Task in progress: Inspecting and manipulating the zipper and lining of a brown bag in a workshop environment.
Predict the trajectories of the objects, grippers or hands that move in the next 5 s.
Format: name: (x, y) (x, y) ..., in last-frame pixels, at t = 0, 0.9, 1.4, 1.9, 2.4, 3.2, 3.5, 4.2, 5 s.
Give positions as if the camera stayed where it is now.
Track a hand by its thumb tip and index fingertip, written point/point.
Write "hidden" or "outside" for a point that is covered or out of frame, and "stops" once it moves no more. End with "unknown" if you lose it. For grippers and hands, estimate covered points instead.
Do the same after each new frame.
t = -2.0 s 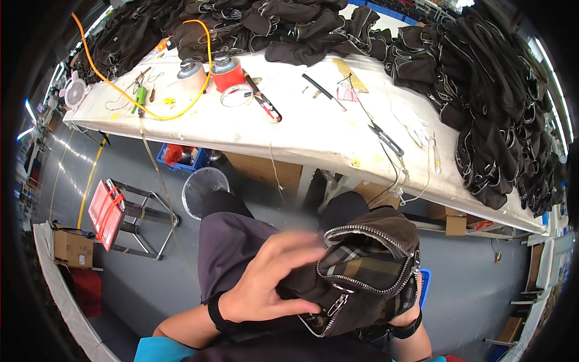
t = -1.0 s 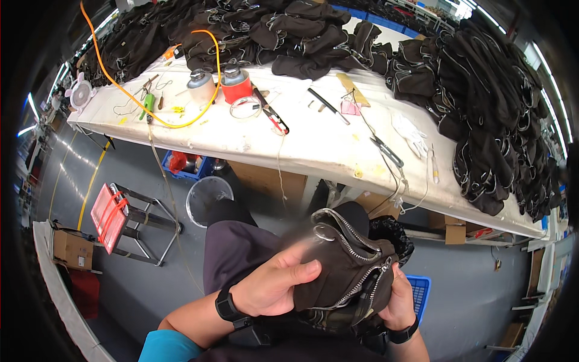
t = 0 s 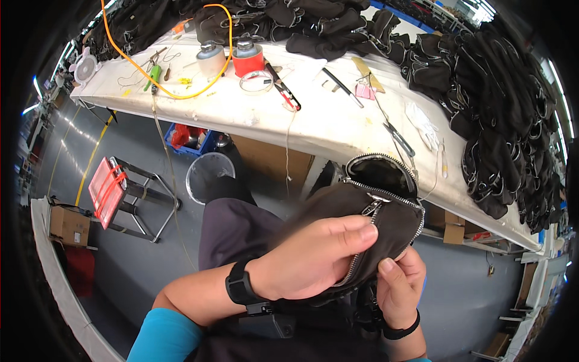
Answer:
brown zippered bag with plaid lining: (357, 233) (344, 244) (334, 243) (335, 262) (338, 260) (327, 253) (333, 225) (307, 219) (338, 235)
left hand: (365, 233)/(390, 230) (349, 248)/(344, 260) (339, 238)/(337, 253) (336, 258)/(350, 267) (345, 247)/(362, 251) (334, 320)/(334, 276) (306, 248)/(337, 224) (299, 273)/(317, 245) (322, 311)/(331, 247)
right hand: (383, 263)/(378, 258) (378, 263)/(378, 263) (340, 285)/(353, 288) (374, 256)/(366, 255) (380, 247)/(374, 253) (361, 278)/(358, 264) (351, 285)/(349, 285) (346, 295)/(345, 299) (345, 311)/(347, 316)

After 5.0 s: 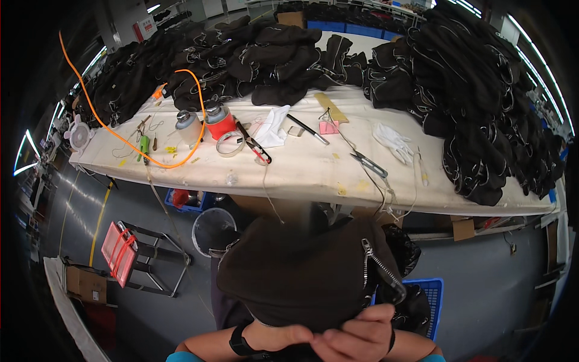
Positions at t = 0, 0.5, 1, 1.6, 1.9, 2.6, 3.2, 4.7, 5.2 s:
brown zippered bag with plaid lining: (308, 271) (317, 266) (307, 291) (323, 315) (329, 305) (323, 283) (355, 291) (343, 297) (341, 293)
left hand: (303, 336)/(309, 281) (286, 317)/(315, 275) (297, 344)/(313, 314) (298, 311)/(295, 287) outside/(305, 360) (292, 313)/(282, 297) (341, 316)/(342, 296) (358, 337)/(361, 330) (352, 317)/(358, 313)
right hand: (325, 335)/(319, 338) (322, 335)/(311, 336) (371, 283)/(373, 264) (392, 288)/(393, 276) (419, 287)/(418, 276) (390, 300)/(387, 281) (395, 291)/(386, 300) (373, 320)/(372, 312) (359, 320)/(368, 306)

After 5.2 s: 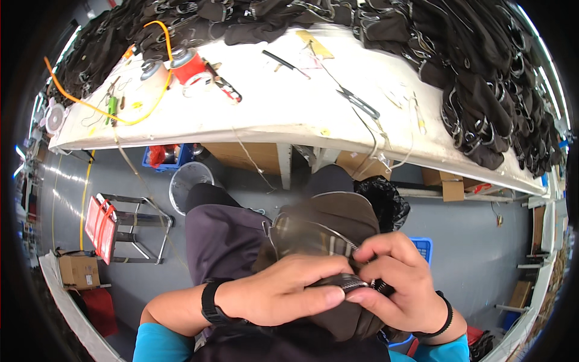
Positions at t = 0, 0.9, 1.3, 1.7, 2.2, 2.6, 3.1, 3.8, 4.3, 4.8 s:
brown zippered bag with plaid lining: (327, 261) (351, 279) (337, 267) (337, 273) (336, 270) (343, 264) (350, 266) (312, 246) (281, 229) (289, 244)
left hand: (341, 295)/(348, 286) (330, 272)/(296, 258) (293, 207)/(280, 228) (279, 200)/(268, 221) (271, 201)/(286, 216) (278, 259)/(287, 246) (283, 264)/(292, 268) (221, 216)/(252, 225) (201, 213)/(231, 212) (212, 198)/(221, 193)
right hand: (350, 296)/(361, 279) (422, 224)/(411, 222) (427, 222)/(411, 219) (417, 229)/(393, 233) unknown

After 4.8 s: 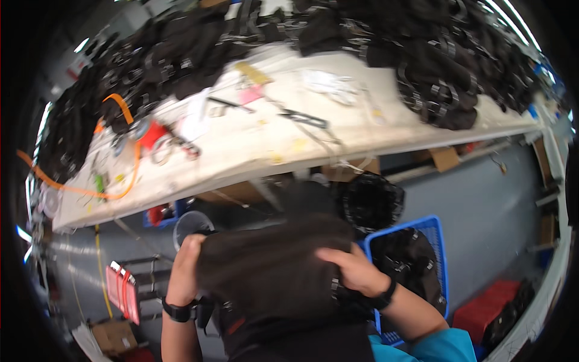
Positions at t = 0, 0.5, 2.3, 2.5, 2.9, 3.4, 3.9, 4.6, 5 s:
brown zippered bag with plaid lining: (276, 270) (273, 269) (413, 258) (408, 258) stops
brown zippered bag with plaid lining: (246, 22) (246, 22) (246, 22) (246, 22) (246, 22) (252, 19) outside (292, 290) (267, 307)
left hand: (198, 247)/(205, 240) (209, 256)/(193, 230) (245, 272)/(244, 267) (260, 273)/(260, 266) (249, 263)/(249, 257) (226, 255)/(226, 250) (218, 256)/(218, 251) (260, 296)/(259, 263) (262, 311)/(260, 275)
right hand: (320, 252)/(307, 237) (370, 257)/(352, 242) (396, 279)/(407, 264) (391, 278)/(389, 272) (365, 179)/(359, 169) (241, 26)/(268, 32) outside (377, 277)/(361, 254) (303, 315)/(313, 295)

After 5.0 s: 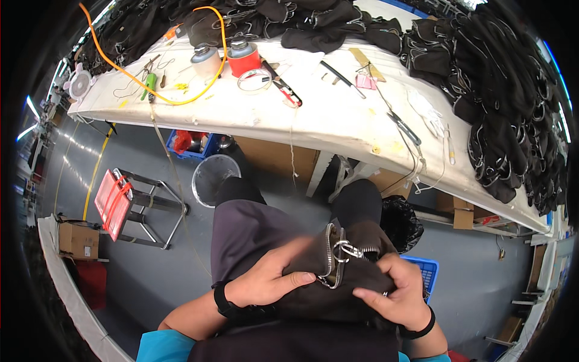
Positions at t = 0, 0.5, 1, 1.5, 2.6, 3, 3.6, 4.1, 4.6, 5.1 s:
brown zippered bag with plaid lining: (339, 276) (343, 257) (358, 246) (353, 268) (338, 270) (336, 267) (336, 243) (316, 252) (329, 246) (348, 243)
left hand: (316, 280)/(321, 243) (323, 304)/(337, 276) (316, 268)/(331, 232) (335, 271)/(336, 265) (327, 295)/(327, 292) (322, 291)/(311, 286) (322, 272)/(327, 268) (256, 151)/(256, 155) (232, 137)/(227, 130) (303, 255)/(304, 238)
right hand: (354, 295)/(372, 277) (351, 294)/(362, 278) (325, 323)/(332, 293) (359, 272)/(362, 248) (343, 297)/(338, 295) (349, 279)/(336, 288) (344, 258)/(335, 272) (349, 250)/(335, 267) (367, 236)/(348, 256) (407, 228)/(380, 246)

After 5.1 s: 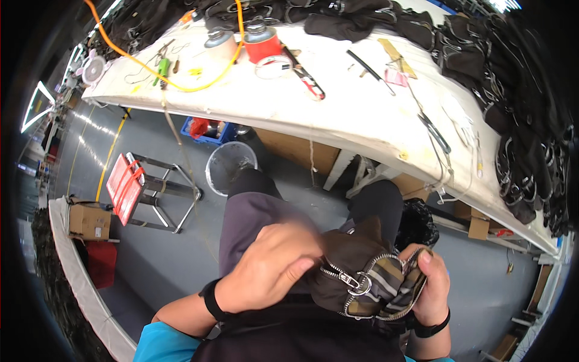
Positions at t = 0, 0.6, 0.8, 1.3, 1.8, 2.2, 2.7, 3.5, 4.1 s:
brown zippered bag with plaid lining: (362, 271) (378, 220) (378, 231) (358, 280) (364, 272) (358, 267) (348, 265) (361, 264) (354, 270)
left hand: (312, 269)/(315, 251) (350, 245)/(372, 225) (354, 266)/(372, 244) (351, 310)/(352, 292) (352, 292)/(354, 287) (342, 289)/(342, 288) (276, 143)/(278, 148) (350, 274)/(352, 254) (333, 293)/(350, 240)
right hand: (426, 253)/(394, 266) (346, 306)/(391, 255) (362, 272)/(380, 253) (378, 291)/(372, 300) (366, 290)/(365, 297) (360, 289)/(360, 296) (373, 269)/(371, 282) (376, 270)/(377, 251) (399, 262)/(383, 271)

